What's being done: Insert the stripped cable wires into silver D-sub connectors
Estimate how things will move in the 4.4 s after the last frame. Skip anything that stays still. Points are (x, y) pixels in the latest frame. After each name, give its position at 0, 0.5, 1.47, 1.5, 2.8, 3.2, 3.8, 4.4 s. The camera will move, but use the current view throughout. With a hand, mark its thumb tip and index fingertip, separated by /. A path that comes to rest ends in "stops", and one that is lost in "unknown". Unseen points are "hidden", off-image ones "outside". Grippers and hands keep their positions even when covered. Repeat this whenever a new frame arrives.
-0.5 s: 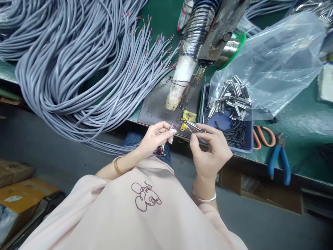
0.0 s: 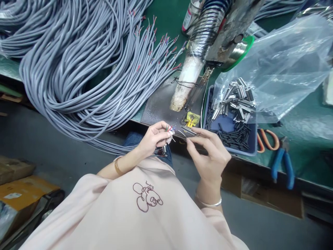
gray cable with stripped colored wires: (170, 132) (146, 140) (167, 134) (167, 134) (174, 122) (174, 123) (173, 124) (172, 128)
silver D-sub connector: (189, 131) (192, 134) (193, 131) (192, 132) (186, 123) (184, 124) (182, 125) (183, 127)
left hand: (175, 135)/(167, 133) (148, 140)/(143, 142) (172, 138)/(163, 138) (173, 138)/(164, 137) (181, 124)/(170, 125) (182, 124)/(171, 126) (180, 125)/(170, 127) (183, 131)/(171, 131)
right hand: (187, 139)/(185, 141) (192, 140)/(192, 145) (192, 139)/(192, 142) (192, 139)/(192, 142) (186, 131)/(186, 136) (186, 131)/(185, 136) (183, 132)/(182, 136) (187, 130)/(188, 137)

